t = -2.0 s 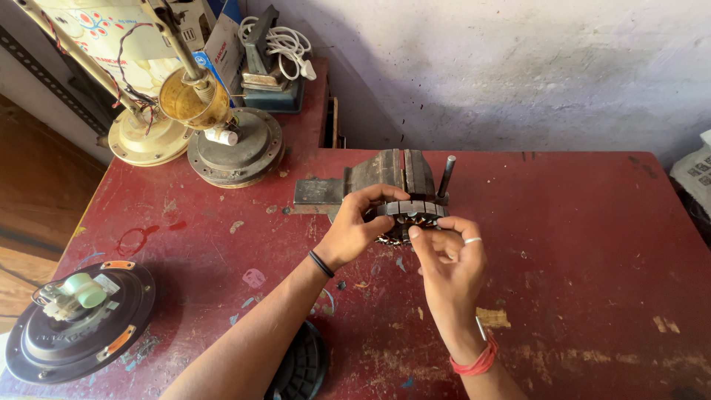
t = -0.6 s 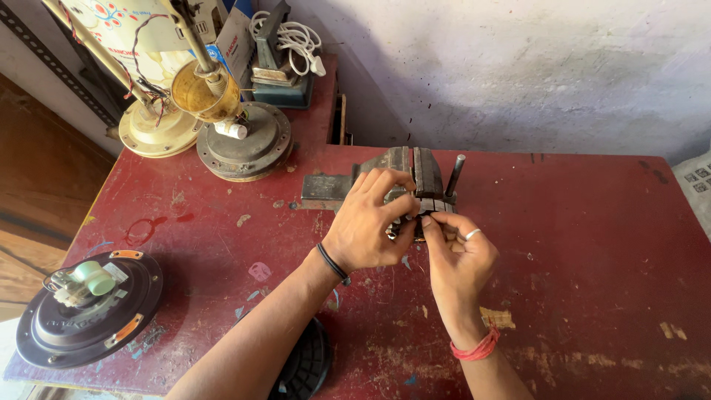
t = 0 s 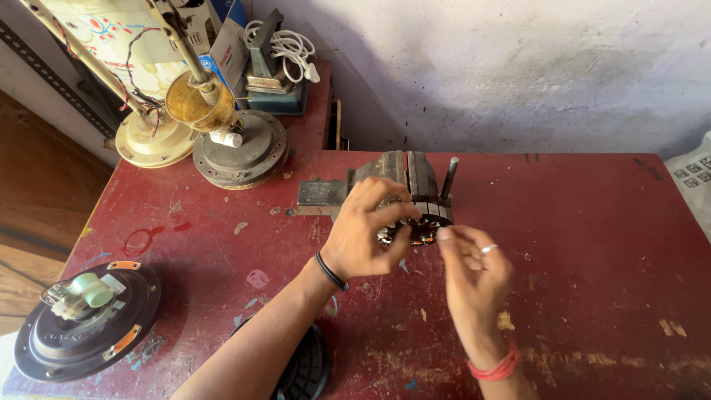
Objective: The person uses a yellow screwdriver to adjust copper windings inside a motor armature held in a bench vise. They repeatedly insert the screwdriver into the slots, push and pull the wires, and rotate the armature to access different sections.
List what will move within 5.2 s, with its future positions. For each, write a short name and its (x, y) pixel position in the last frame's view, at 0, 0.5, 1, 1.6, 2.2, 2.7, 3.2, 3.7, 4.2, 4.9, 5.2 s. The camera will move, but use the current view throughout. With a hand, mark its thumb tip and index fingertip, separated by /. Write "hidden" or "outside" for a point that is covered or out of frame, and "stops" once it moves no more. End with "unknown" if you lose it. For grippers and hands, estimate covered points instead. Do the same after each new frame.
yellow screwdriver: hidden (465, 287) (544, 217) (460, 184) (490, 205) (488, 263) (493, 277) stops
left hand: (403, 233)/(412, 215) (392, 232)/(408, 198) (396, 230)/(409, 197) (395, 230)/(410, 196) (402, 226)/(408, 194) (400, 228)/(409, 201) stops
right hand: (443, 241)/(447, 235) (471, 318)/(471, 323) (455, 229)/(459, 221) (423, 208)/(437, 206) (439, 216)/(450, 211) (479, 292)/(481, 286) (453, 265)/(463, 260) (428, 241)/(429, 235) (428, 242)/(426, 238) (420, 227)/(419, 229) (426, 239)/(421, 235)

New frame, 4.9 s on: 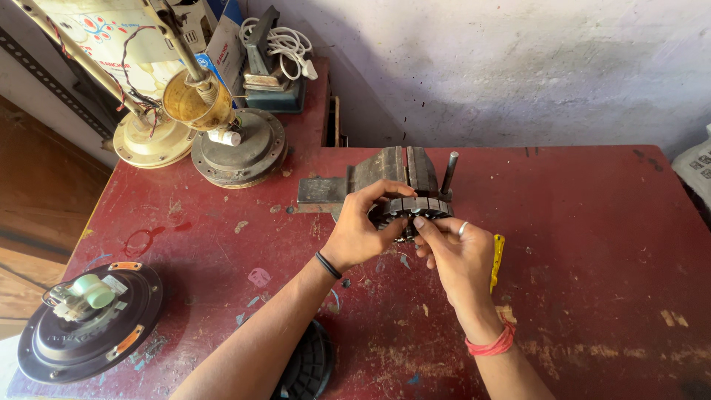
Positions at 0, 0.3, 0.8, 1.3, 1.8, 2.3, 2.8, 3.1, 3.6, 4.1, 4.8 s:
left hand: (400, 222)/(409, 194) (403, 222)/(409, 196) (384, 220)/(407, 193) (384, 218)/(404, 195) (387, 220)/(407, 197) (385, 221)/(410, 185) (386, 210)/(409, 192) (388, 211)/(407, 193) (389, 211)/(406, 196) (419, 219)/(417, 190) (396, 228)/(416, 227)
right hand: (420, 222)/(419, 224) (426, 234)/(421, 229) (423, 227)/(424, 222) (421, 227)/(423, 217) (417, 221)/(421, 210) (433, 193)/(436, 181) (414, 259)/(405, 252) (416, 249)/(407, 240) (434, 305)/(430, 318) (443, 289)/(440, 285) (420, 271)/(415, 265)

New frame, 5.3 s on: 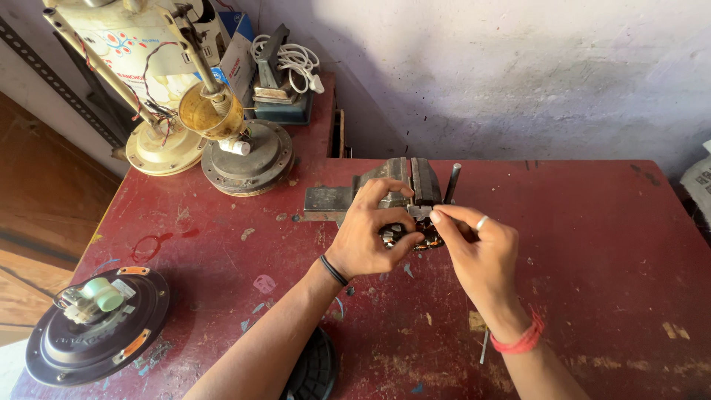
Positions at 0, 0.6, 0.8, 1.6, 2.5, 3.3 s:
left hand: (418, 241)/(409, 231) (397, 235)/(412, 201) (408, 237)/(413, 209) (420, 244)/(420, 239) (401, 226)/(405, 202) (414, 222)/(409, 203)
right hand: (439, 217)/(439, 207) (429, 202)/(430, 192) (433, 201)/(432, 193) (464, 229)/(462, 224) (423, 192)/(422, 188) (425, 198)/(428, 195)

